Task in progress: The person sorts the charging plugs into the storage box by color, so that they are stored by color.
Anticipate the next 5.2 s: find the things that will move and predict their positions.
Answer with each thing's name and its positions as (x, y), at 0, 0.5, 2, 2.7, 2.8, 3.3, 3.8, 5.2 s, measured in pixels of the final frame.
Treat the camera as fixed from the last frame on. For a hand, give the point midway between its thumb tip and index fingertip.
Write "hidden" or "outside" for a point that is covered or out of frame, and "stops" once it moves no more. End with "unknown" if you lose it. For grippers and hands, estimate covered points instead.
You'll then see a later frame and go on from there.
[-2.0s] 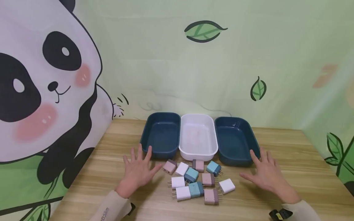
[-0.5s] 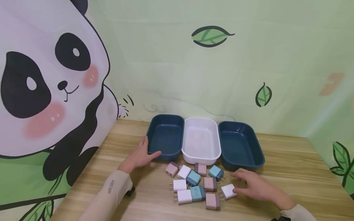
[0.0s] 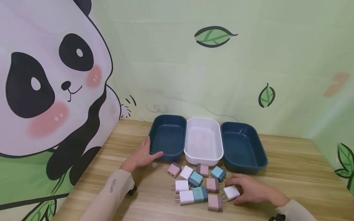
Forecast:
white charging plug: (231, 193) (231, 192) (215, 160) (199, 148) (197, 146) (186, 143) (182, 138) (179, 133)
right hand: (223, 188) (221, 188) (206, 158) (192, 147) (190, 146) (181, 142) (178, 137) (174, 132)

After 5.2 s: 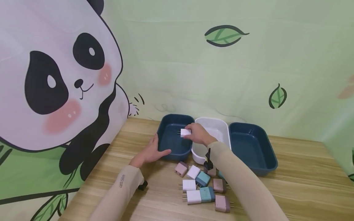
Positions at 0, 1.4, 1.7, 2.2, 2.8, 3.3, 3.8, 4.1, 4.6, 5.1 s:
white charging plug: (194, 196) (194, 196) (194, 196) (194, 196) (194, 196) (193, 198) (193, 198) (192, 198) (193, 186) (197, 175)
right hand: (182, 132) (194, 142) (193, 158) (194, 183) (193, 191) (191, 192) (191, 192) (190, 191) (191, 181) (194, 171)

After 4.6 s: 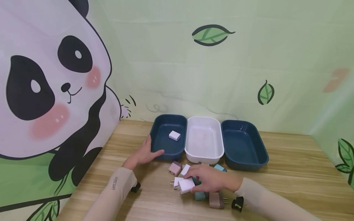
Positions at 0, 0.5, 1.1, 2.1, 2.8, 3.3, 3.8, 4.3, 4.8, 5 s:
white charging plug: (186, 185) (190, 174) (193, 159) (187, 145) (180, 141) (174, 140) (171, 139) (168, 137) (161, 141) (161, 141)
right hand: (184, 180) (187, 169) (189, 156) (185, 143) (178, 138) (173, 137) (170, 137) (167, 135) (168, 132) (172, 135)

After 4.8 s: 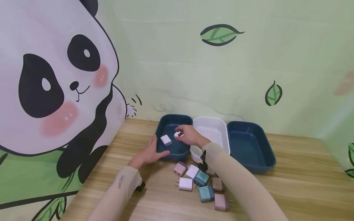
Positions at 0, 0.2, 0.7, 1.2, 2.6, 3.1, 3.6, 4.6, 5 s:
white charging plug: (192, 171) (192, 171) (192, 171) (192, 171) (190, 174) (190, 175) (188, 175) (187, 163) (186, 155)
right hand: (174, 132) (177, 135) (186, 148) (189, 163) (186, 171) (186, 171) (184, 171) (182, 160) (182, 152)

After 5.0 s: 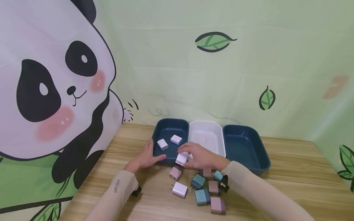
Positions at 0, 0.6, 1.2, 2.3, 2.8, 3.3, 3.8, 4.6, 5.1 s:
white charging plug: (182, 158) (182, 149) (180, 148) (177, 153) stops
right hand: (178, 155) (178, 146) (175, 145) (177, 144) (178, 150) (178, 176) (177, 185) (176, 187) (176, 181)

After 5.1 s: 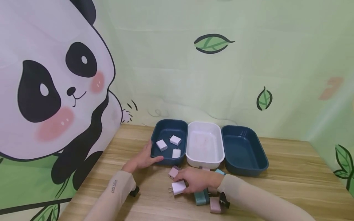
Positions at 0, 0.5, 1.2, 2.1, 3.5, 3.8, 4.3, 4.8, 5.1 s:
white charging plug: (179, 187) (178, 182) (179, 172) (181, 151) (170, 150) (169, 150) (167, 151) (165, 155) (165, 155)
right hand: (175, 181) (175, 177) (176, 167) (177, 147) (168, 146) (168, 146) (166, 147) (165, 146) (168, 144)

